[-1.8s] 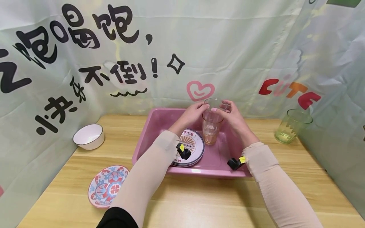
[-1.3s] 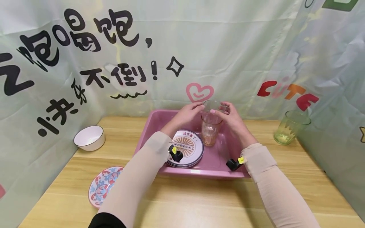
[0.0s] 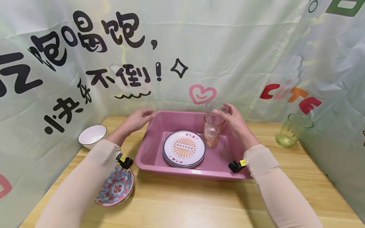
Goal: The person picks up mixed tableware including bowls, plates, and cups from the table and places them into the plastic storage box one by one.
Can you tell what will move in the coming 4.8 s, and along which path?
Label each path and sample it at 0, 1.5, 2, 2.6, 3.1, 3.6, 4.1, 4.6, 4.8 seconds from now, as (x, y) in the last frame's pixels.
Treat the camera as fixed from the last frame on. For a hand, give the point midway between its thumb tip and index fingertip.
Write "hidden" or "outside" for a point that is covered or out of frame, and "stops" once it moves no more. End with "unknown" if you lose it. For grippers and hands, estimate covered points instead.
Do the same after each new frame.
left hand: (156, 113) (155, 129) stops
right hand: (224, 107) (263, 119) (286, 122) (305, 120) (310, 121) (306, 123) (300, 127) unknown

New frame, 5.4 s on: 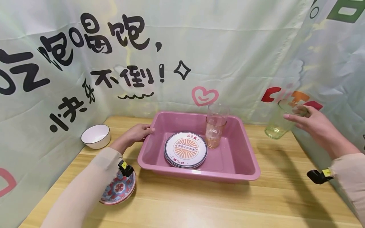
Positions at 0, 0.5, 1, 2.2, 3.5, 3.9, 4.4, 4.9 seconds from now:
green translucent cup: (284, 119) (274, 112) (264, 103) (235, 87) (220, 102) (219, 107) stops
left hand: (157, 129) (157, 128) (170, 112) (224, 71) (220, 83) (220, 90) (219, 94) (220, 94)
right hand: (296, 110) (286, 101) (276, 92) (245, 71) (229, 88) (227, 94) (226, 98) (227, 98)

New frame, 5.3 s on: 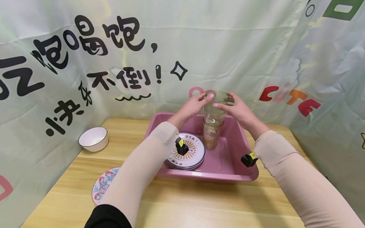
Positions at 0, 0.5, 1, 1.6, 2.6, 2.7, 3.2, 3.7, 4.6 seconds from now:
pink and blue floral dish: (103, 185) (103, 185) (103, 185) (103, 185) (103, 185) (103, 185) (103, 185) (113, 187) (112, 183)
left hand: (214, 93) (205, 95) (189, 101) (165, 109) (131, 130) (128, 134) (122, 158) (123, 170) (119, 167)
right hand: (225, 98) (231, 99) (239, 108) (249, 126) (249, 143) (249, 144) (250, 146) stops

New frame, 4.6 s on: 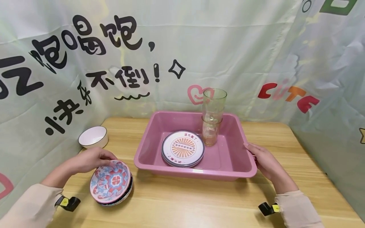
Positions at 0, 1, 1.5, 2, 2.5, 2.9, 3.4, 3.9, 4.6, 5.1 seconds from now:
pink and blue floral dish: (110, 181) (118, 148) (139, 134) (160, 126) (176, 123) (186, 123) (195, 124) (207, 128) (214, 139) (214, 147)
left hand: (118, 165) (115, 136) (134, 125) (154, 119) (171, 116) (180, 115) (190, 115) (202, 119) (208, 134) (208, 141)
right hand: (247, 145) (246, 150) (246, 151) (247, 149) (251, 143) (259, 135) (241, 123) (226, 124) (230, 142) (231, 148)

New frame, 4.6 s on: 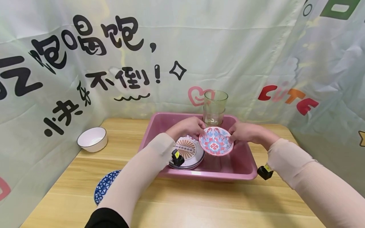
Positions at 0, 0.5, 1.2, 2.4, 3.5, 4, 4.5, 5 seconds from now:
pink and blue floral dish: (216, 141) (216, 149) (217, 157) stops
left hand: (209, 135) (209, 142) (209, 150) (210, 145) (183, 133) (160, 131) (138, 139) (126, 153)
right hand: (232, 144) (232, 150) (233, 154) (236, 140) (243, 137) (247, 142) stops

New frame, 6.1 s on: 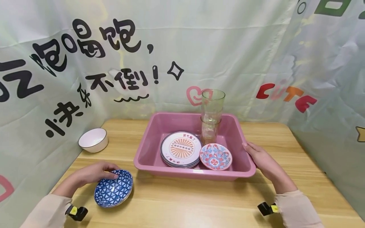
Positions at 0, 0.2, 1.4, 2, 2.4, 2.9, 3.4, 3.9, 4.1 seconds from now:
blue geometric patterned dish: (113, 188) (113, 188) (114, 181) (113, 171) (112, 161) (112, 147) (126, 135) (147, 129) (156, 127)
left hand: (122, 176) (120, 177) (116, 171) (110, 163) (109, 156) (107, 142) (119, 129) (141, 123) (150, 121)

